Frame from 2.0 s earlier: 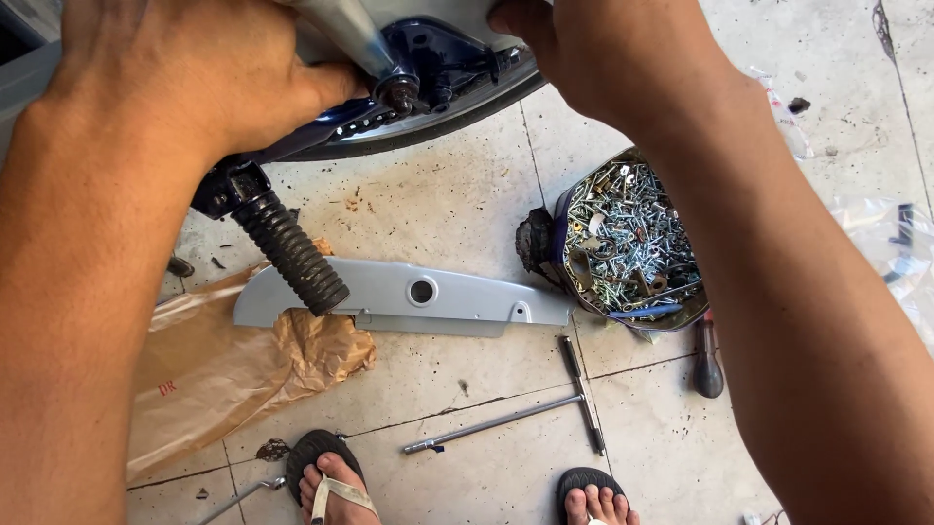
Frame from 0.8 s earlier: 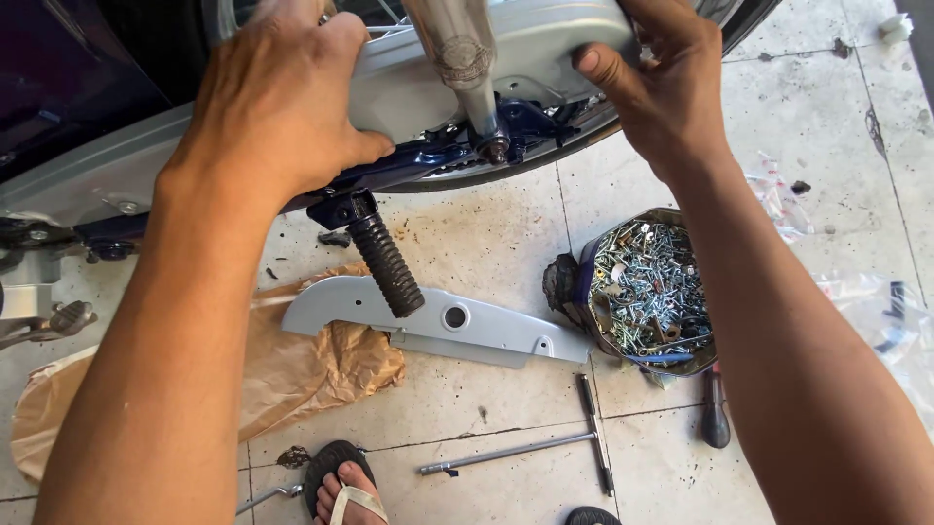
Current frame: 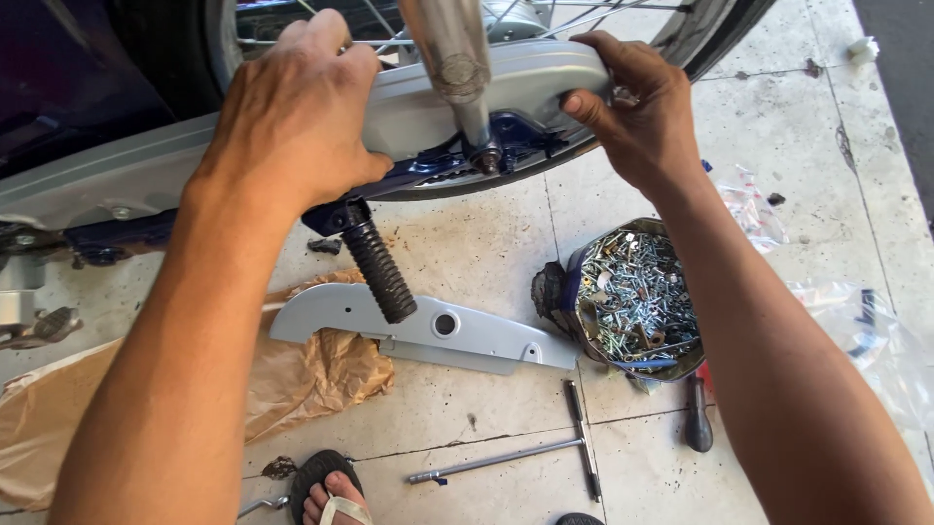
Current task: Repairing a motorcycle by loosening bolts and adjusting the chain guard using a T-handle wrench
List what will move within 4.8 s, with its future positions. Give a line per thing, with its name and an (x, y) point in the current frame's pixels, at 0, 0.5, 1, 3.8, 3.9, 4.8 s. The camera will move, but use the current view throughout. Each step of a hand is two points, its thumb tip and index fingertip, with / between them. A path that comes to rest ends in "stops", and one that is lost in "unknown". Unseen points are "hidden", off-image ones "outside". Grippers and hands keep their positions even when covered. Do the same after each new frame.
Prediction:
long grey upper chain guard: (204, 153) (357, 95) (340, 94) (225, 137) (240, 143) (274, 124)
left hand: (372, 153)/(349, 92) (365, 145)/(324, 74) (360, 142)/(315, 95) (464, 137)/(376, 99) (487, 129)/(393, 92) (488, 141)/(451, 63)
right hand: (558, 110)/(566, 46) (557, 99)/(579, 67) (555, 82)/(581, 72) unknown

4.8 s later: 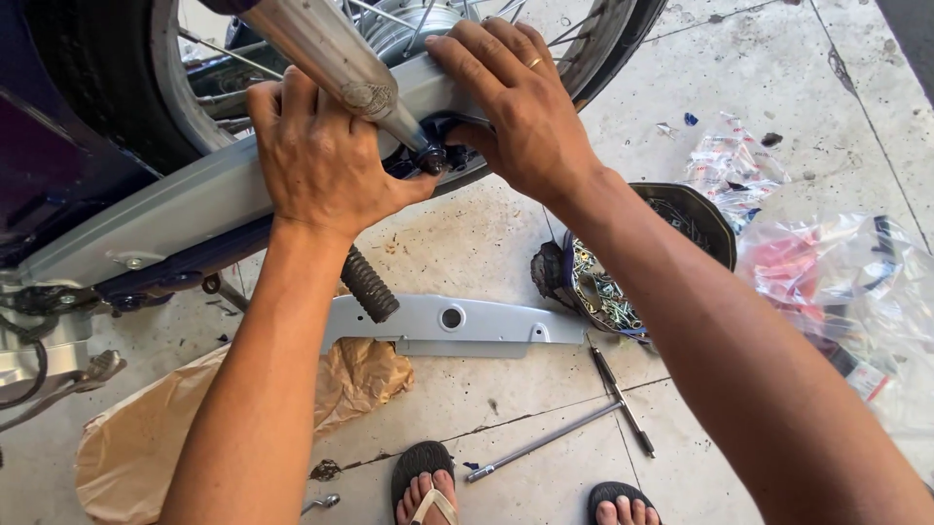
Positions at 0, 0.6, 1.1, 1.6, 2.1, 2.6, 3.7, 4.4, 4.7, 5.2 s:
long grey upper chain guard: (245, 178) (242, 186) (224, 192) (263, 163) (288, 170) (288, 170) (243, 195) (241, 193) (228, 201) (225, 205)
small silver bolt: hidden hidden hidden hidden (420, 188) (456, 211) (444, 148) (435, 136) hidden hidden
left hand: (436, 152)/(380, 93) (460, 144)/(372, 96) (423, 140)/(355, 105) (440, 281)/(455, 244) (436, 207)/(416, 126) (465, 238)/(424, 112) (388, 148)/(371, 111) (378, 140)/(365, 112) (381, 151)/(364, 124) (371, 146)/(362, 123)
right hand: (446, 135)/(431, 38) (474, 92)/(435, 44) unknown

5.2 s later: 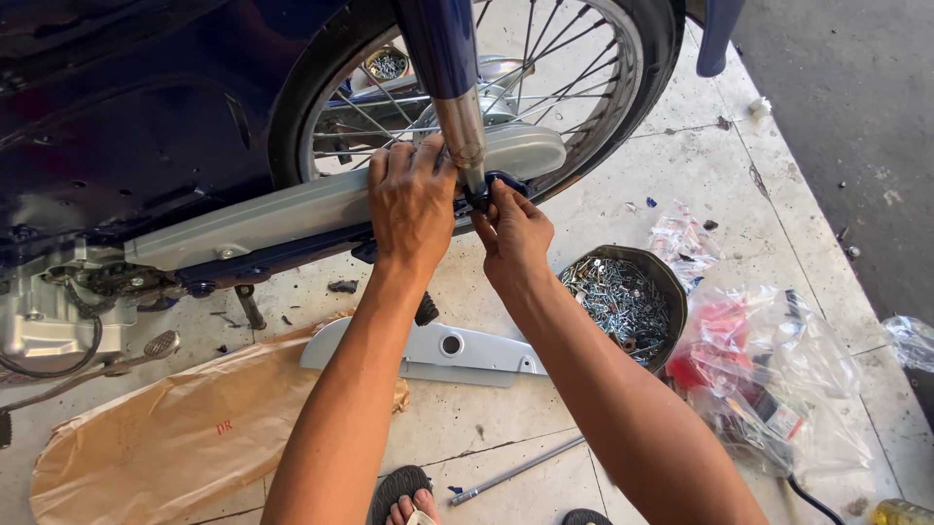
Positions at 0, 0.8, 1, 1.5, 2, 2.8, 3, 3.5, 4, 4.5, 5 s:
long grey upper chain guard: (343, 200) (333, 201) (331, 201) (328, 204) (328, 203) (322, 206) (322, 204) (319, 204) (313, 204) stops
left hand: (454, 173)/(455, 155) (439, 160)/(449, 151) (437, 159)/(449, 148) (438, 162)/(451, 143) (438, 161)/(451, 137) (435, 159)/(447, 138) (435, 158)/(447, 138) (431, 160)/(444, 138) stops

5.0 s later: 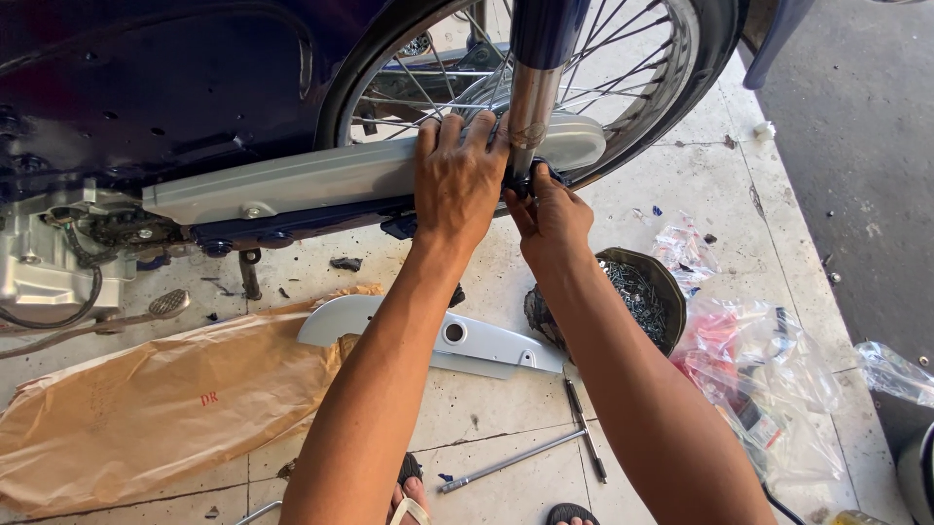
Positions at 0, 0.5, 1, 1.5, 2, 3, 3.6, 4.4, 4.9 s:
long grey upper chain guard: (374, 171) (371, 171) (368, 176) (370, 174) (370, 174) (367, 174) (367, 170) (374, 168) (416, 168)
left hand: (493, 139)/(513, 115) (492, 141)/(511, 115) (489, 144)/(506, 121) (492, 143)/(507, 118) (491, 142)/(507, 117) (489, 141)/(505, 116) (489, 141)/(506, 113) (523, 152)/(502, 140) (508, 164)/(527, 115)

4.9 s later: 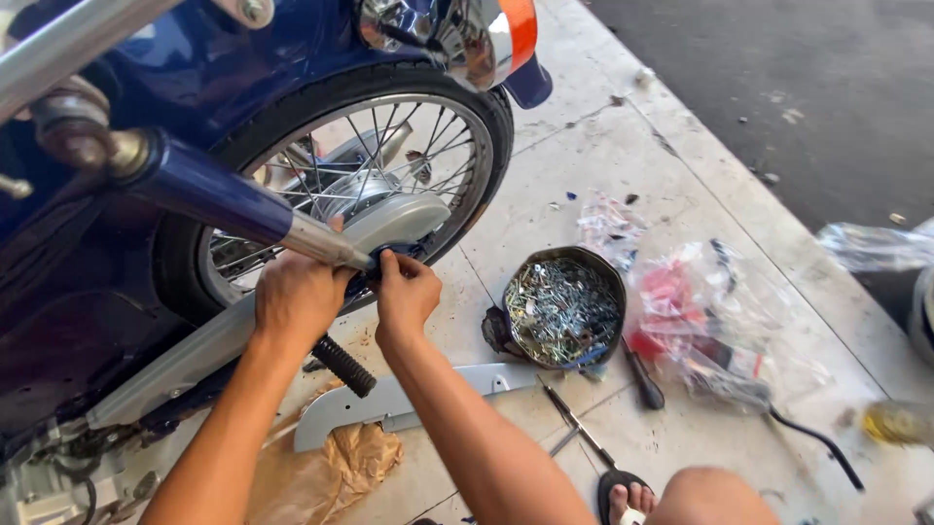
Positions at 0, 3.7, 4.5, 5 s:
long grey upper chain guard: (245, 324) (240, 368) (278, 304) (280, 310)
left hand: (340, 268)/(331, 223) (302, 454)/(302, 439) (376, 274)/(378, 261) (358, 259)/(360, 252)
right hand: (388, 254)/(391, 260) (365, 314)/(371, 317) (382, 275)/(372, 288) (381, 279)/(375, 287)

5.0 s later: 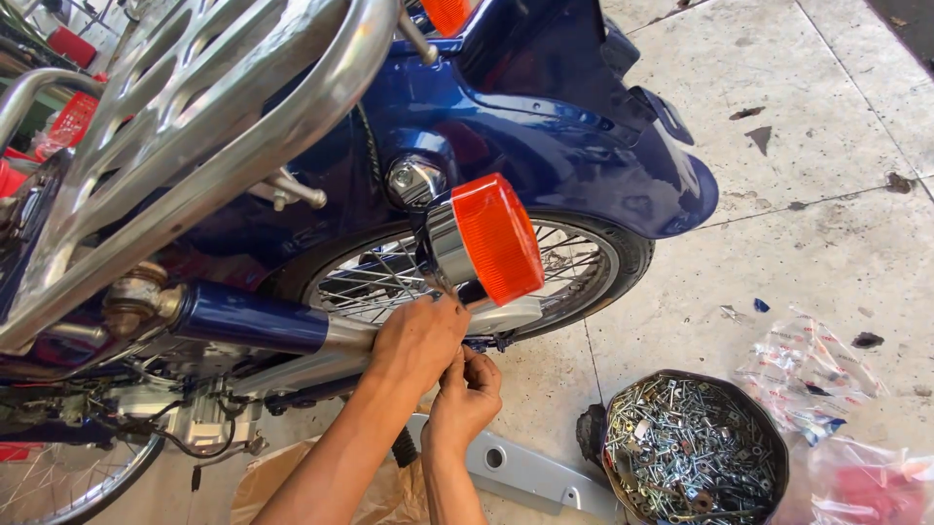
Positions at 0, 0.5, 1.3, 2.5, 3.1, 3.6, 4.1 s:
long grey upper chain guard: (347, 362) (350, 359) (347, 363) (421, 307) (425, 299) (390, 332) (380, 335)
T-handle socket wrench: hidden hidden outside hidden hidden outside (583, 500)
left hand: (439, 323)/(445, 315) (440, 330)/(450, 309) (445, 317)/(451, 312) (508, 247)/(510, 252) (514, 244)/(517, 245) (512, 264)/(512, 258) (497, 271)/(500, 263)

